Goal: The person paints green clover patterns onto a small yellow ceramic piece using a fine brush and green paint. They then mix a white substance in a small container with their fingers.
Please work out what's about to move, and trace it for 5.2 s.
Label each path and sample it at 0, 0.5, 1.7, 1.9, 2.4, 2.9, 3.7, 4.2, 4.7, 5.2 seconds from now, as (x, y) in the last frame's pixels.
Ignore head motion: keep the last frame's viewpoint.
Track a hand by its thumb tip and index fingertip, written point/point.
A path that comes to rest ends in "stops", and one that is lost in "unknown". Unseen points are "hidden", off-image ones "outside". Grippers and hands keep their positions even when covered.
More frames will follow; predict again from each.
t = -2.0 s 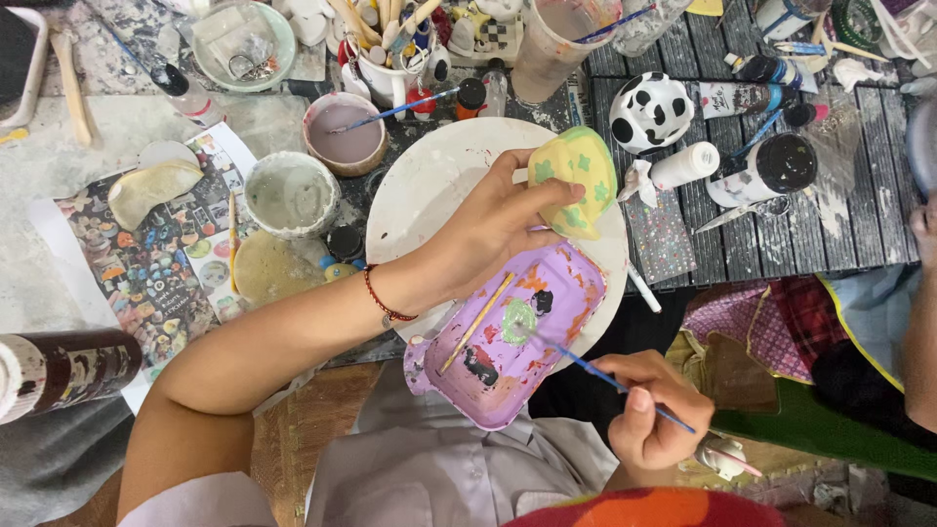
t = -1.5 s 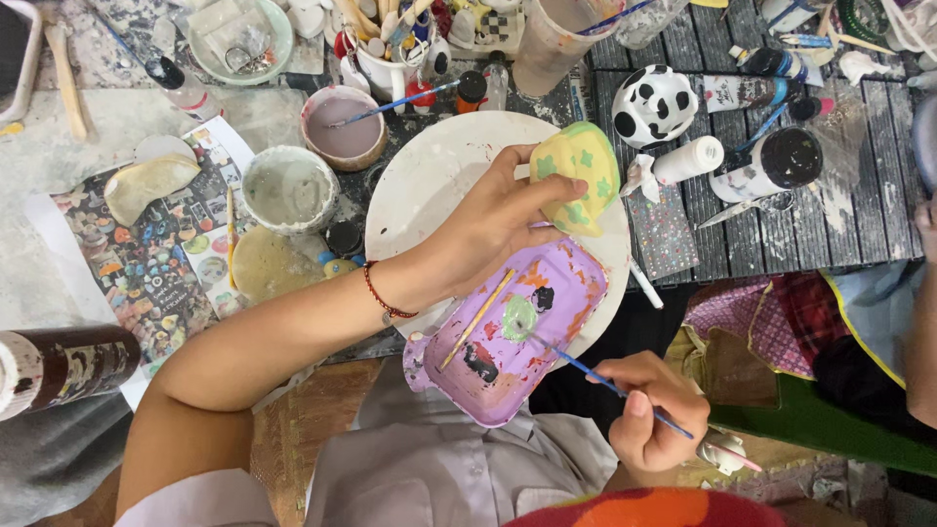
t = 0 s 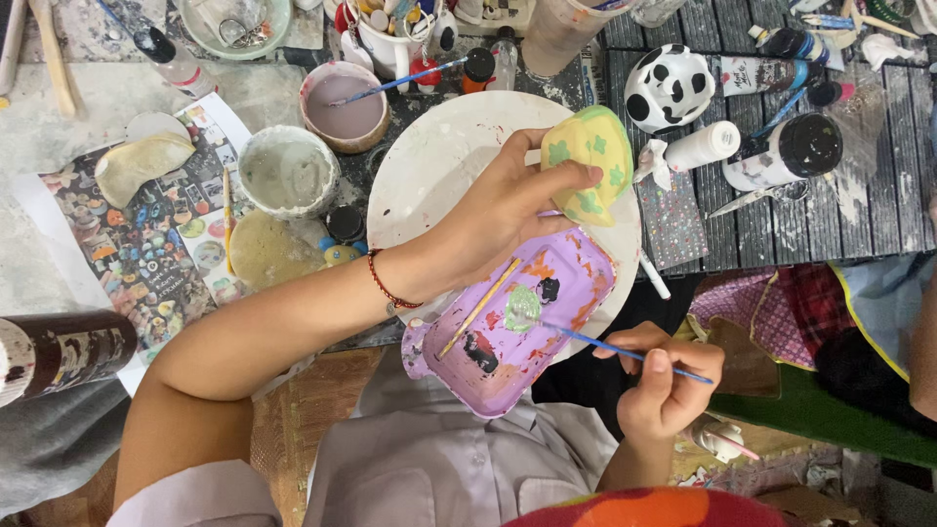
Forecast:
yellow ceramic piece with green clovers: (590, 162) (589, 161) (587, 168) (587, 168) (586, 169) (587, 171) (586, 175) (580, 132) (607, 145) (654, 188)
fine blue paintbrush: (621, 351) (661, 339) (649, 327) (647, 326) (646, 331) (653, 342) (672, 339) (631, 305) (581, 282) (580, 278)
left hand: (581, 174)/(577, 145) (576, 169)/(572, 146) (570, 179)/(565, 155) (572, 178)/(565, 158) (571, 176)/(563, 155) (569, 180)/(563, 154) (575, 185)/(564, 156) (556, 133)/(563, 121) (566, 133)/(595, 132) (624, 158)/(636, 168)
right hand: (659, 355)/(666, 349) (730, 342)/(706, 352) (665, 377)/(678, 350) (664, 377)/(679, 351) (661, 380)/(677, 352) (676, 397)/(692, 370) (710, 399)/(721, 374) (685, 295)/(669, 297) (653, 266)/(644, 240) (732, 236)/(713, 216)

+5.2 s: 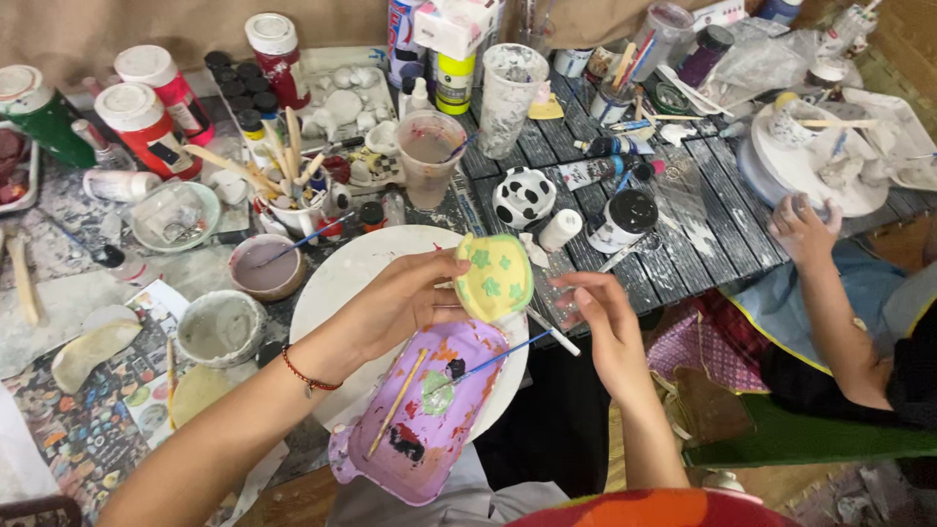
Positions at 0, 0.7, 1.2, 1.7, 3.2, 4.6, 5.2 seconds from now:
yellow ceramic piece with green clovers: (493, 277) (540, 301) (567, 303) (623, 299) (596, 292) (609, 302) (575, 306)
left hand: (458, 263)/(481, 266) (532, 297)/(541, 281) (562, 295)/(568, 286) (641, 277)/(623, 272) (607, 244)/(601, 267) (578, 282)/(588, 290) (509, 263)/(525, 292)
right hand: (582, 294)/(568, 283) (563, 316)/(548, 284) (585, 314)/(567, 293) (669, 337)/(640, 330) (692, 359)/(641, 340) (634, 335)/(623, 331) (574, 330)/(575, 319)

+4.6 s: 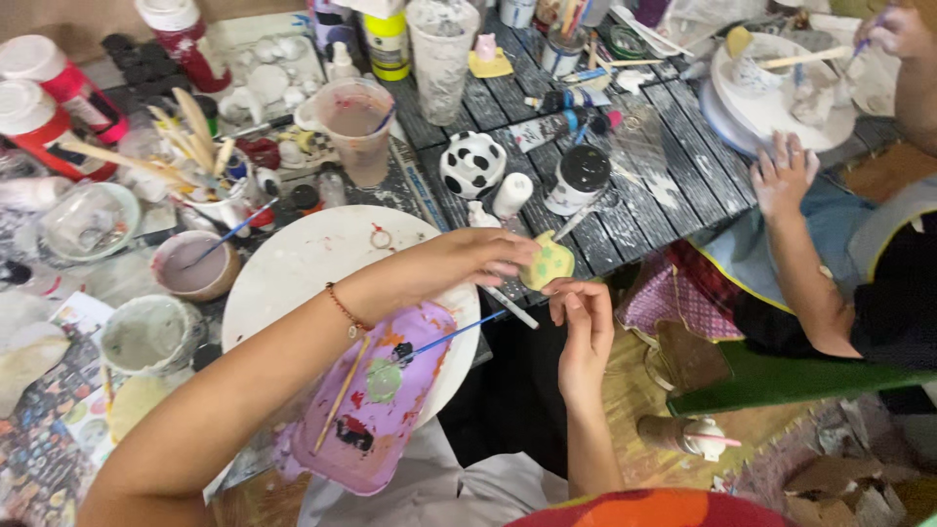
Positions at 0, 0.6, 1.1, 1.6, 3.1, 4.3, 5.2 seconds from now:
fine blue paintbrush: (444, 340) (444, 340) (444, 340) (444, 340) (448, 348) hidden (221, 248)
crumpled white tissue: (482, 215) (482, 215) (478, 225) (479, 227) (432, 240) (234, 237) hidden
left hand: (510, 247)/(528, 254) (425, 235)/(455, 264) (391, 211)/(426, 244) (395, 235)/(411, 214) (401, 257)/(372, 259) (168, 247)/(143, 253) (319, 316)/(313, 315)
right hand: (573, 296)/(562, 294) (506, 298)/(506, 287) (467, 244)/(469, 219) (473, 241)/(477, 219) (491, 320)/(502, 298) (200, 240)/(198, 239) (393, 284)/(387, 264)

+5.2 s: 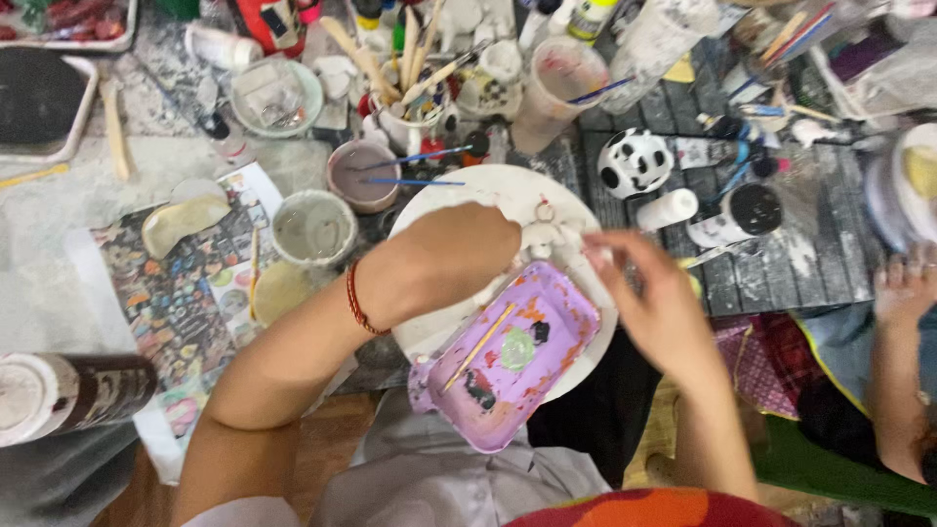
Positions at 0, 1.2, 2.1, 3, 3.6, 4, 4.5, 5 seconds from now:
purple palette tray: (507, 356) (675, 241) (673, 170) (680, 8) stops
crumpled white tissue: hidden (506, 168) (519, 141) (605, 15) (660, 125) (581, 179) hidden hidden
left hand: (497, 262)/(485, 258) (511, 138)/(507, 138) (570, 106)/(544, 118) outside (700, 93)/(677, 101) (563, 80)/(568, 96) (399, 192)/(403, 174) (339, 170)/(339, 140)
right hand: (594, 262)/(589, 239) (771, 217)/(770, 213) (778, 165)/(769, 167) (763, 22)/(778, 36) (677, 117)/(692, 73) (609, 157)/(619, 149) (543, 164)/(546, 151) (494, 137)/(484, 109)

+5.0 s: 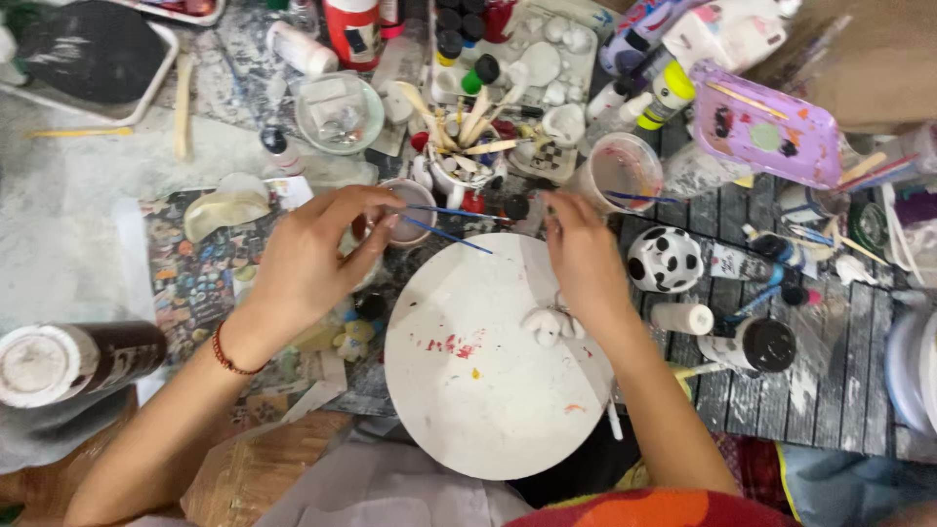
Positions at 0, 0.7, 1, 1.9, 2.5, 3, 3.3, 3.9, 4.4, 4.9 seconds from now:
small white container of grey-white paste: (367, 244) (367, 244) (366, 259) (516, 426) (543, 428) (573, 427) (590, 431) (603, 429) stops
round white turntable: (498, 356) (498, 356) (498, 356) (498, 356) (498, 356) (529, 352) (533, 362) (547, 365) stops
left hand: (387, 228)/(395, 202) (395, 290)/(369, 220) (390, 287)/(364, 213) (503, 470)/(556, 390) (505, 467)/(578, 405) (559, 471)/(594, 378) (585, 475)/(602, 379) (593, 472)/(607, 373) (587, 475)/(606, 357) (585, 472)/(604, 355)
right hand: (547, 219)/(545, 190) (460, 308)/(459, 286) (469, 307)/(468, 286) (560, 440)/(558, 414) (566, 478)/(559, 455) (614, 459)/(600, 442) (628, 450)/(612, 438) (603, 430)/(608, 419) (595, 434)/(607, 420) (595, 426)/(612, 425)

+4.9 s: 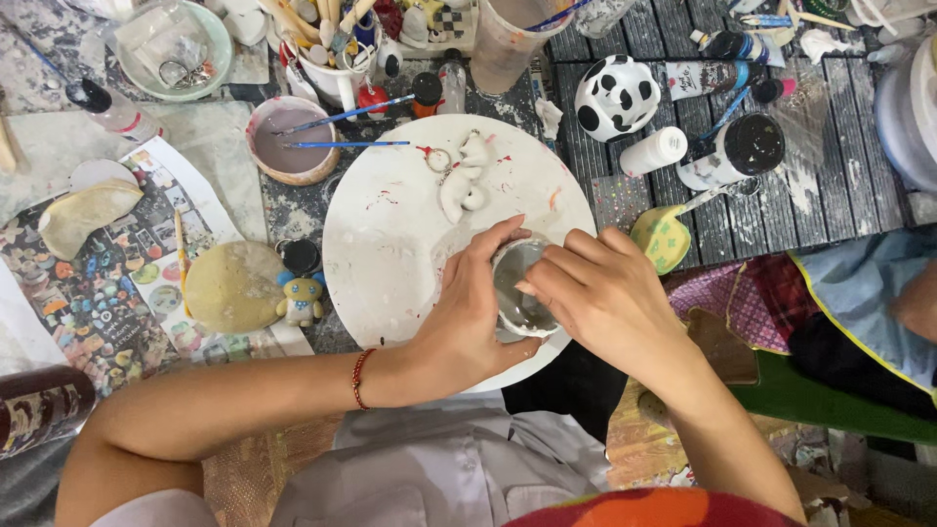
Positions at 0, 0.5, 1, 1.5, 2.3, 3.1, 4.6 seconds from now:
right hand: (530, 295)/(545, 287) (525, 302)/(537, 286) (547, 312)/(529, 283) (569, 278)/(587, 250) (567, 263)/(578, 254) (554, 310)/(535, 279) (555, 262)/(544, 241)

